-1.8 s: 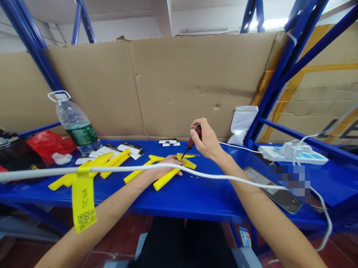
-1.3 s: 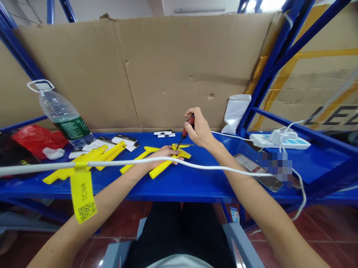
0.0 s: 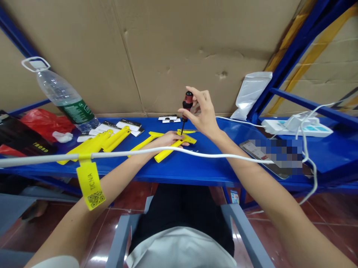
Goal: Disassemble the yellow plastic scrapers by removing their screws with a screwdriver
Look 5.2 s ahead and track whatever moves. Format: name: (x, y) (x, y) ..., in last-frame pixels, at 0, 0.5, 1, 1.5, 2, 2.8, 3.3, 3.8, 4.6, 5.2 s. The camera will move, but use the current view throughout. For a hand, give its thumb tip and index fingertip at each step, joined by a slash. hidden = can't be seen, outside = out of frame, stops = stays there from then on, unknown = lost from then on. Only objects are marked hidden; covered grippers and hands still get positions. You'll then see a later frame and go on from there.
red and black screwdriver: (186, 108) (187, 106) (187, 108) (185, 109) (186, 107) (188, 107) (205, 95) (213, 94) (203, 101) (202, 103)
yellow plastic scraper: (171, 149) (171, 149) (170, 148) (171, 148) (172, 148) (171, 147) (170, 145) (169, 152) (178, 151) (177, 150)
left hand: (186, 138)/(188, 139) (186, 137)/(188, 138) (185, 137)/(189, 139) (185, 137)/(190, 137) (184, 137)/(189, 138) (184, 137)/(190, 137) (183, 134)/(191, 135) (190, 141)/(190, 141) (181, 157)/(188, 152) (177, 156)/(184, 150)
right hand: (181, 108)/(186, 86) (181, 110)/(187, 85) (184, 112)/(189, 84) (180, 114)/(185, 86) (181, 112)/(188, 83) (182, 111)/(190, 82) (202, 95)/(219, 71) (212, 93)/(227, 74) (198, 99)/(207, 81) (196, 99)/(205, 84)

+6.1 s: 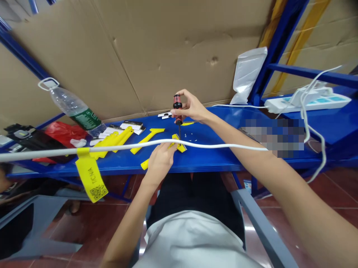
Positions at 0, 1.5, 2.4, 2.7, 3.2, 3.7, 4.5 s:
red and black screwdriver: (178, 112) (189, 98) (181, 113) (179, 115) (193, 139) (189, 140) (183, 96)
yellow plastic scraper: (168, 149) (167, 148) (166, 147) (166, 147) (167, 149) (166, 146) (168, 134)
left hand: (172, 148)/(180, 144) (169, 148)/(180, 141) (169, 146)/(177, 138) (169, 147)/(178, 138) (169, 149)/(179, 141) (168, 145)/(176, 140) (161, 139)/(178, 130)
right hand: (171, 113)/(177, 99) (186, 90)/(194, 85) (176, 115)/(178, 103) (176, 123)/(174, 107) (183, 148)/(184, 138) (186, 144)/(181, 132) (172, 105)/(170, 77)

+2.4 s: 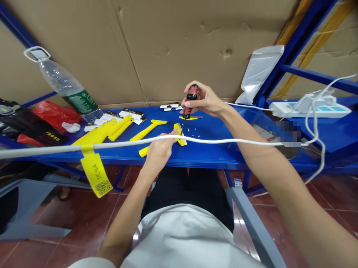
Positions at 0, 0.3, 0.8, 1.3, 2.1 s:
red and black screwdriver: (189, 104) (189, 106) (203, 133) (199, 133) (199, 84)
yellow plastic scraper: (168, 140) (168, 140) (168, 141) (168, 139) (171, 126)
left hand: (171, 139)/(180, 131) (171, 140)/(180, 131) (171, 141)/(183, 135) (170, 137)/(179, 133) (163, 131)/(182, 122)
right hand: (185, 105)/(186, 93) (187, 114)/(184, 96) (190, 141)/(192, 131) (194, 138)/(192, 125) (185, 93)/(187, 60)

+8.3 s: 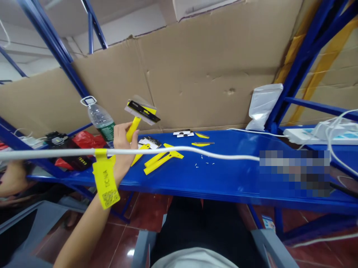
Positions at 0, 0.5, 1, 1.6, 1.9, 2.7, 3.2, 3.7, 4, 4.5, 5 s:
red and black screwdriver: hidden (270, 236) (252, 155) (248, 156) (250, 154) (313, 143) (278, 147) (310, 148) (271, 145) (252, 148) (242, 152)
yellow plastic scraper: (135, 126) (175, 153) (207, 166) (207, 156) (209, 147) (256, 128) (225, 145) (194, 155) (191, 165) (191, 174) (190, 175)
black and white cardboard blade sleeve: (143, 112) (178, 133) (224, 161) (220, 165) (224, 160) (184, 133) stops
left hand: (137, 130)/(133, 126) (180, 149)/(177, 151) (204, 162)/(208, 158) (206, 171)/(218, 148) (214, 169)/(231, 136) (191, 125)/(176, 125) (205, 122)/(200, 130) (200, 143)/(197, 137) (203, 153)/(197, 157) (206, 163)/(203, 160) (205, 163)/(202, 159)

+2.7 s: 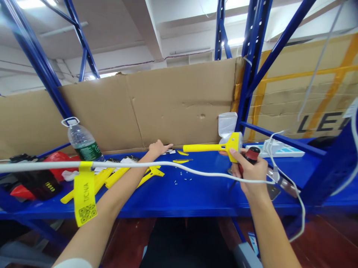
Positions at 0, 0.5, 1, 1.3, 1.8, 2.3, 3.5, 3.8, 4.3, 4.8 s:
red and black screwdriver: (249, 158) (231, 161) (246, 161) (225, 160) (211, 163) (203, 167) (202, 167) (204, 169) (200, 164) (188, 145)
yellow plastic scraper: (215, 147) (196, 161) (171, 172) (169, 181) (170, 191) (169, 192) (169, 194) (168, 196) (168, 189) (167, 176)
left hand: (173, 144)/(159, 144) (182, 141)/(180, 149) (174, 160)/(174, 155) (179, 169)/(175, 173) (182, 179)/(182, 176) (182, 179)/(181, 175) (183, 181)/(180, 181) (184, 184)/(182, 184) (181, 174)/(180, 173) (181, 163)/(181, 167)
right hand: (227, 148)/(234, 153) (210, 154)/(215, 157) (227, 146)/(231, 150) (216, 152)/(223, 152) (198, 168)/(208, 158) (193, 170)/(208, 160) (191, 171)/(206, 161) (196, 168)/(204, 162) (195, 156)/(200, 153) (181, 140)/(186, 133)

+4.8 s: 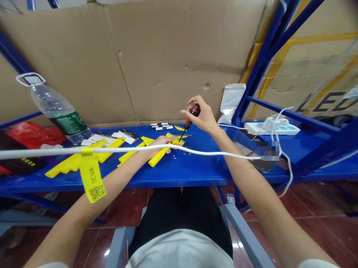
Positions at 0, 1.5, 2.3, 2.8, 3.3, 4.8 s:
right hand: (182, 113)/(188, 105) (185, 117)/(193, 97) (183, 119)/(192, 97) (181, 120)/(186, 108) (178, 122)/(185, 104) (180, 120)/(187, 104)

